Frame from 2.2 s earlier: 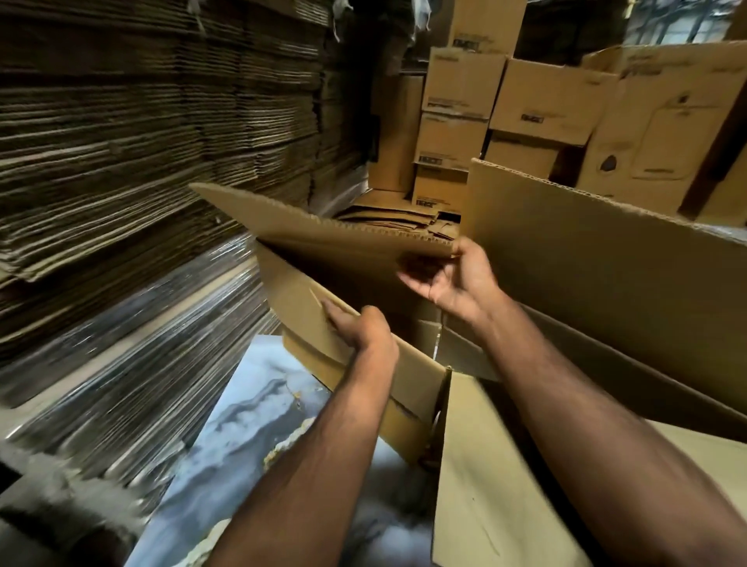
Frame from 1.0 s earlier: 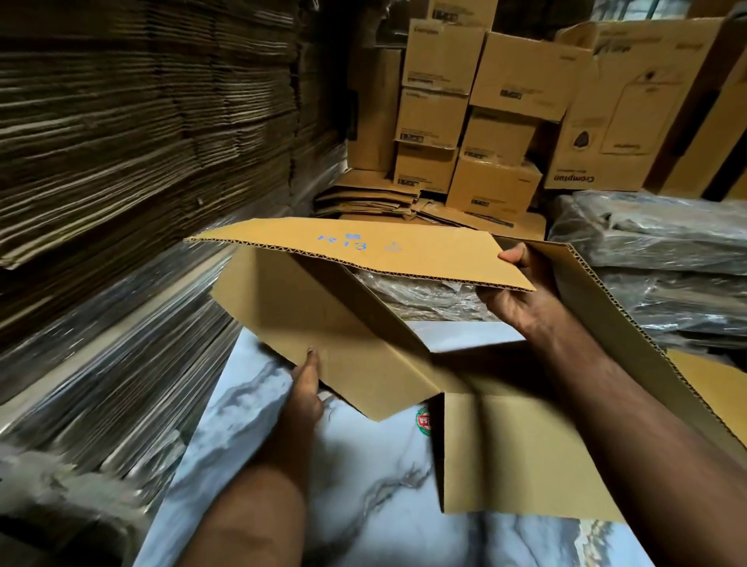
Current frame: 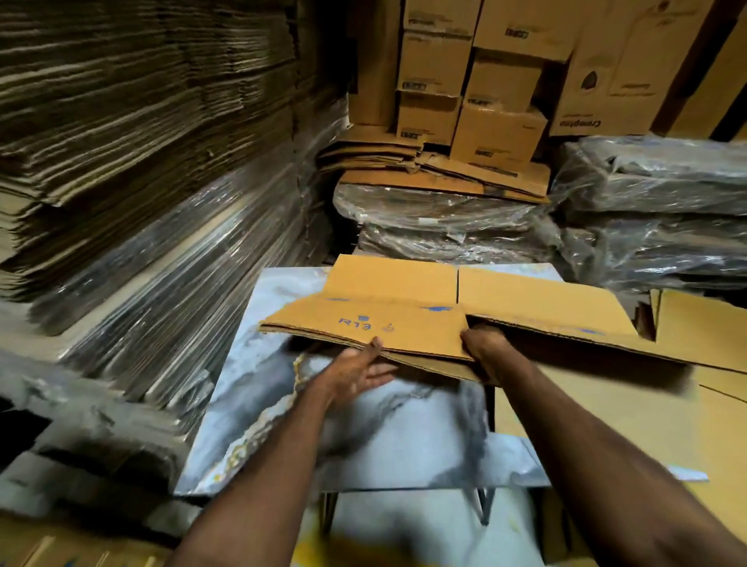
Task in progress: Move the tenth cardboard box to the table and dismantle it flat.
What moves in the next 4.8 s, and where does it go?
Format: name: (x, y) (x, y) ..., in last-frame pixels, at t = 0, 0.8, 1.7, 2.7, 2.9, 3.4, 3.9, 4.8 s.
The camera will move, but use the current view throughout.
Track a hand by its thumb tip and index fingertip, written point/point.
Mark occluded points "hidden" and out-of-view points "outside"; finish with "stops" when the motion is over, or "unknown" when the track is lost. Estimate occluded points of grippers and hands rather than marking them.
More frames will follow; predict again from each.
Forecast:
brown Flipkart cardboard box: (484, 327) (541, 408) (436, 342) (471, 321) (491, 314) (680, 308) outside outside
left hand: (384, 335)/(385, 350) (353, 433)/(339, 434) (349, 386)/(346, 389) (412, 306)/(417, 307) (411, 288)/(416, 289) (544, 291)/(550, 279) (712, 272)/(726, 270) outside
right hand: (467, 337)/(462, 344) (448, 450)/(448, 431) (316, 404)/(369, 373) (445, 366)/(450, 347) (479, 348)/(476, 345) (703, 360)/(680, 325) outside outside

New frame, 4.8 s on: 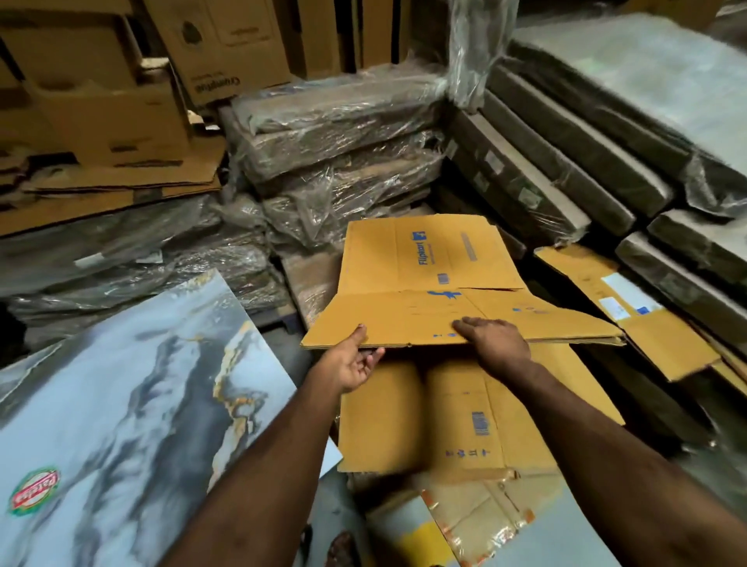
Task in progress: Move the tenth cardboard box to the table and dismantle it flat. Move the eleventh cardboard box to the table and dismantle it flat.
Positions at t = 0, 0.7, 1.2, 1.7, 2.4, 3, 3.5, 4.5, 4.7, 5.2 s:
brown Flipkart cardboard box: (438, 292) (480, 334) (330, 357) stops
left hand: (368, 328)/(371, 338) (408, 417)/(412, 425) (135, 552)/(154, 534) unknown
right hand: (481, 338)/(454, 315) (488, 431)/(465, 396) (227, 492)/(193, 462) unknown

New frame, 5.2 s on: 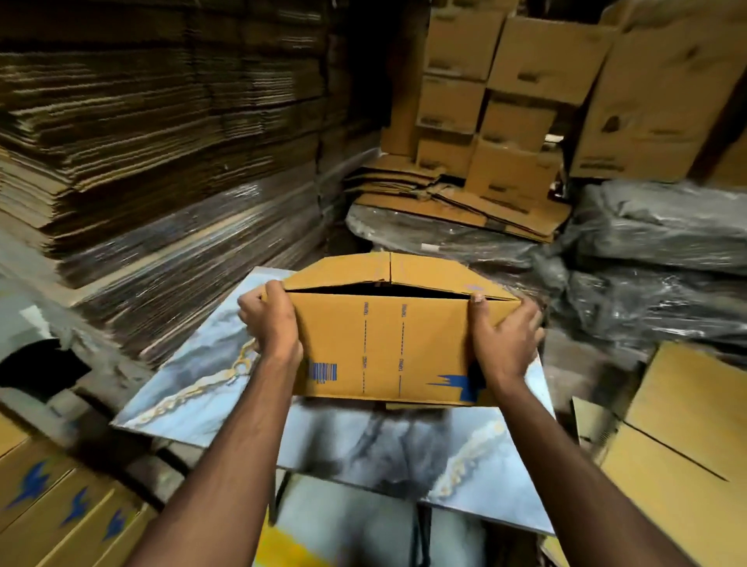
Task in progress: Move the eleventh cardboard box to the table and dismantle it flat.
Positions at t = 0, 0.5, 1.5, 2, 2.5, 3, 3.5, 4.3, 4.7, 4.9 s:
brown Flipkart cardboard box: (391, 327) (407, 318) (380, 298) (391, 301) (386, 291) (367, 249) (362, 276) (364, 305) stops
left hand: (271, 285)/(279, 301) (326, 346)/(326, 331) (384, 311)/(387, 303) (400, 354)/(402, 310) (380, 339)/(384, 293) (336, 263)/(340, 266) (330, 318)/(349, 320) (355, 375)/(363, 391) (361, 313)/(358, 326) (371, 305)/(361, 296)
right hand: (481, 293)/(520, 296) (473, 345)/(500, 348) (486, 387)/(463, 408) (496, 389)/(479, 398) (491, 354)/(458, 374) (411, 222)/(416, 204) (369, 280)/(371, 275) (403, 316)/(397, 330) (395, 297)/(391, 308) (391, 272)/(390, 269)

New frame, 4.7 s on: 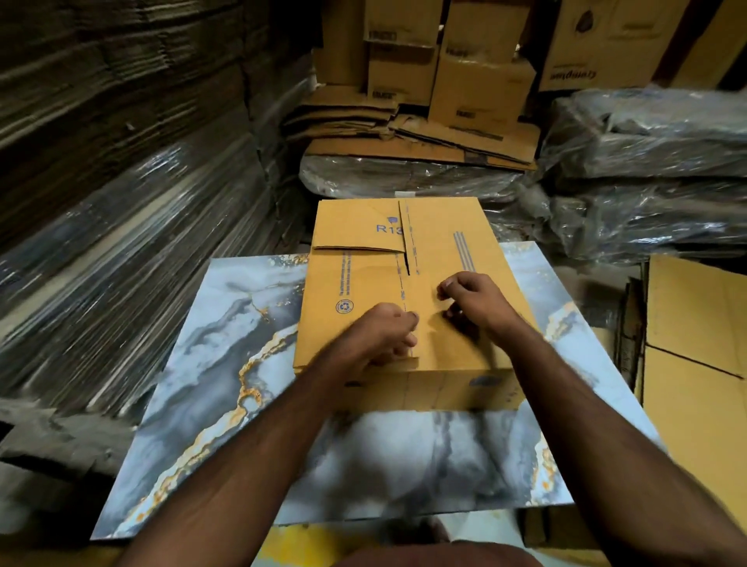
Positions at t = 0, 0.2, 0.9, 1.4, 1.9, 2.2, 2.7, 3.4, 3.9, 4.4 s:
brown Flipkart cardboard box: (411, 298) (410, 292) (425, 283) (423, 287) (402, 297) (393, 312) (400, 334) (411, 338) (416, 323) (429, 323)
left hand: (415, 313)/(415, 331) (419, 296)/(395, 285) (393, 256)/(359, 257) (379, 233)/(352, 237) (366, 234)/(344, 229) (379, 247)/(356, 237) (393, 352)/(369, 345) (379, 363)/(377, 347) (381, 337)/(366, 297) (408, 323)/(390, 291)
right hand: (447, 281)/(442, 294) (428, 247)/(424, 243) (397, 271)/(399, 275) (406, 245)/(406, 256) (391, 244)/(412, 262) (394, 297)/(417, 322) (415, 424)/(431, 443) (346, 285)/(358, 276) (381, 272)/(410, 231) (486, 303)/(504, 260)

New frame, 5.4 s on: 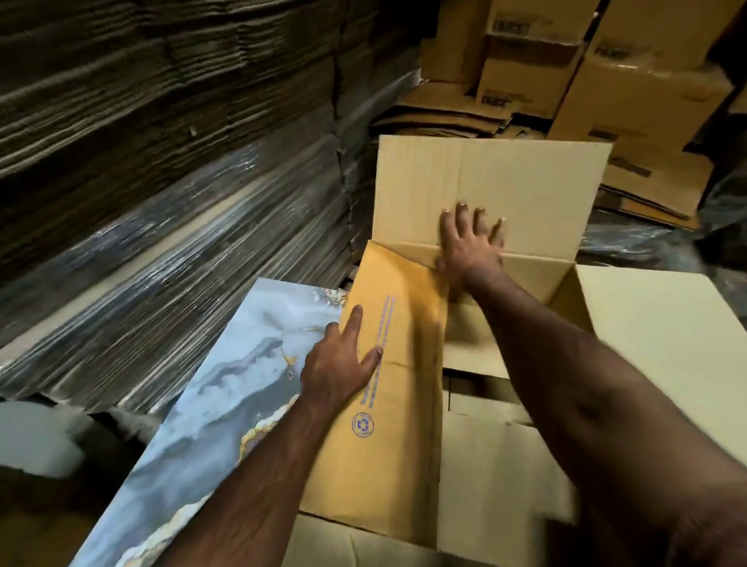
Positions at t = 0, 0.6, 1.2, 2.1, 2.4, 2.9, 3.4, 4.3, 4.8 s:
brown Flipkart cardboard box: (496, 368) (486, 386) (482, 450) (429, 448) (453, 459) (484, 446) (575, 418) (597, 388) (607, 352)
left hand: (379, 345)/(355, 303) (375, 339)/(352, 300) (353, 373)/(350, 361) (302, 417)/(262, 384) (332, 420)/(298, 393) (349, 391)/(354, 377) (367, 366)/(373, 331) (315, 329)/(328, 296) (324, 324)/(335, 296)
right hand: (439, 257)/(450, 212) (421, 338)/(445, 305) (458, 423)/(430, 433) (385, 485)/(391, 478) (420, 515)/(431, 498) (442, 503)/(479, 458) (443, 444)/(483, 391) (462, 466)/(496, 449) (539, 370)/(575, 346)

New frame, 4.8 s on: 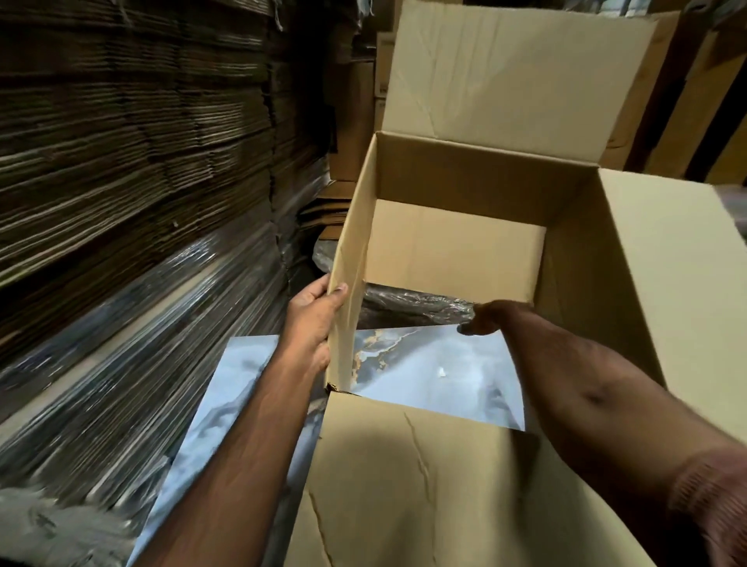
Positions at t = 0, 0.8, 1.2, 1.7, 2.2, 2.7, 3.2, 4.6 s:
brown Flipkart cardboard box: (479, 286) (440, 269) (454, 276) (418, 282) (388, 321) (361, 362) (393, 448) (441, 440)
left hand: (345, 288)/(344, 278) (335, 287)/(327, 275) (337, 270)/(334, 255) (328, 271)/(308, 269) (331, 309)/(303, 326) (266, 390)/(275, 403) (277, 433)/(281, 442) (205, 433)/(237, 454)
right hand: (457, 322)/(473, 309) (413, 275)/(410, 242) (390, 291)/(393, 250) (370, 251)/(375, 232) (351, 260)/(356, 236) (356, 297)/(355, 289) (384, 330)/(377, 339) (406, 474)/(379, 452)

